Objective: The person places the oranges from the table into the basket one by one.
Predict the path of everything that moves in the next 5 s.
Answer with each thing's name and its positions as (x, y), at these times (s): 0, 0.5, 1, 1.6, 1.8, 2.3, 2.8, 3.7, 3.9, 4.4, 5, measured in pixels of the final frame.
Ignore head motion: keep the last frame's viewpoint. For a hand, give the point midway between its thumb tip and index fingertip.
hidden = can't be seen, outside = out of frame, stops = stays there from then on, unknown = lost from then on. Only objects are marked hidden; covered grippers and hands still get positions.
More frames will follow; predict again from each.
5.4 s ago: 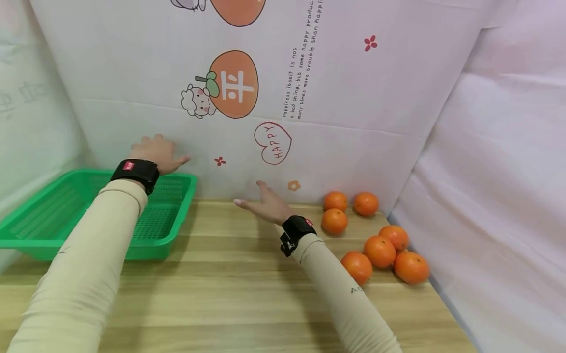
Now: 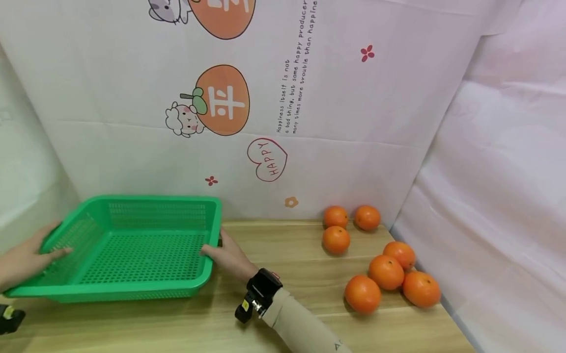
green plastic basket: (134, 250) (147, 254) (157, 256) (175, 259) (182, 260) (203, 261) (217, 259) (231, 260) (235, 261) (242, 258) (243, 256)
left hand: (67, 230) (79, 236) (90, 238) (105, 241) (113, 243) (136, 247) (151, 248) (169, 260) (173, 263) (182, 261) (181, 258)
right hand: (209, 236) (224, 241) (236, 243) (252, 247) (259, 249) (278, 249) (290, 250) (303, 249) (307, 248) (313, 244) (311, 243)

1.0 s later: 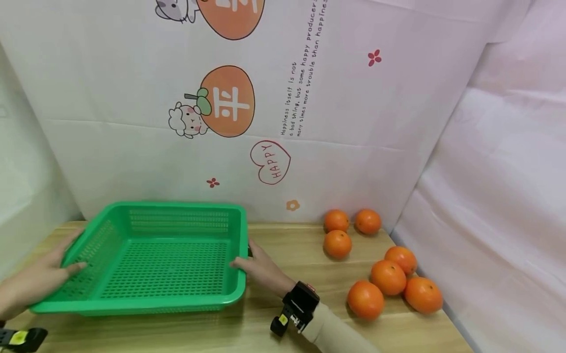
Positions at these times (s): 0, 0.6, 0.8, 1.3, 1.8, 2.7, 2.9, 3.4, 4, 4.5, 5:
green plastic basket: (157, 259) (176, 262) (183, 264) (204, 264) (219, 262) (233, 263) (237, 264) (243, 261) stops
left hand: (88, 240) (104, 243) (112, 245) (136, 250) (152, 251) (170, 264) (173, 266) (183, 264) stops
right hand: (239, 247) (255, 251) (262, 253) (281, 253) (293, 254) (306, 252) (310, 252) (315, 248) stops

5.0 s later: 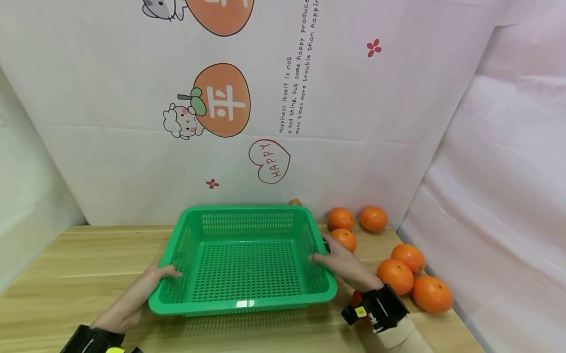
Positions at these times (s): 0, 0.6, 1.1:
right hand: (317, 246) (338, 238) (349, 257)

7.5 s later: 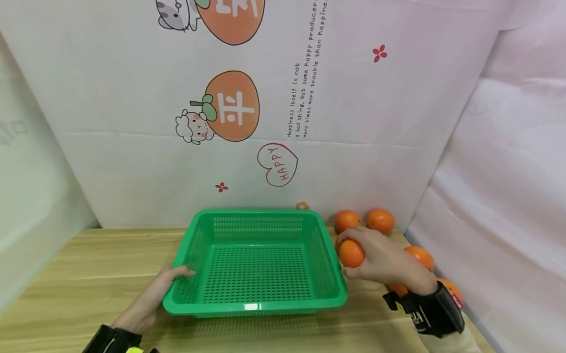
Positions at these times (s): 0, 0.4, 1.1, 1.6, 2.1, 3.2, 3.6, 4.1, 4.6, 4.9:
orange: (353, 253) (339, 244) (323, 241) (311, 239) (297, 239) (264, 238) (253, 237) (247, 238) (238, 241) (232, 241)
right hand: (344, 259) (332, 250) (317, 247) (306, 246) (293, 246) (263, 247) (255, 246) (249, 248) (239, 251) (234, 250)

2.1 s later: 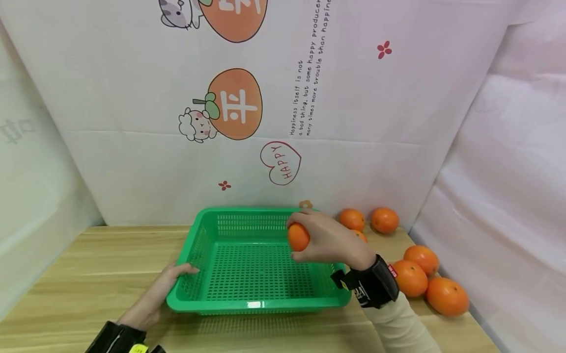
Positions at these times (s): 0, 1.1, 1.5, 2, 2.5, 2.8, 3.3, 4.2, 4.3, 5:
orange: (300, 237) (266, 237) (256, 236) (249, 237) (241, 240) (235, 240) (229, 239) (226, 245) (225, 247) (223, 249)
right hand: (296, 244) (266, 245) (258, 245) (252, 247) (242, 250) (237, 249) (231, 246) (227, 253) (227, 254) (224, 257)

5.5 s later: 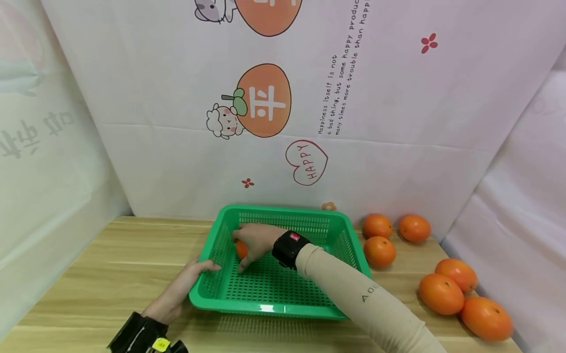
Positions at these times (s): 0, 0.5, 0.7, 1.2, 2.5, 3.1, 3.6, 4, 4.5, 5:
right hand: (241, 257) (240, 252) (242, 249) (249, 239) (279, 233) (298, 234) (320, 226) (350, 212) (368, 209) (376, 214)

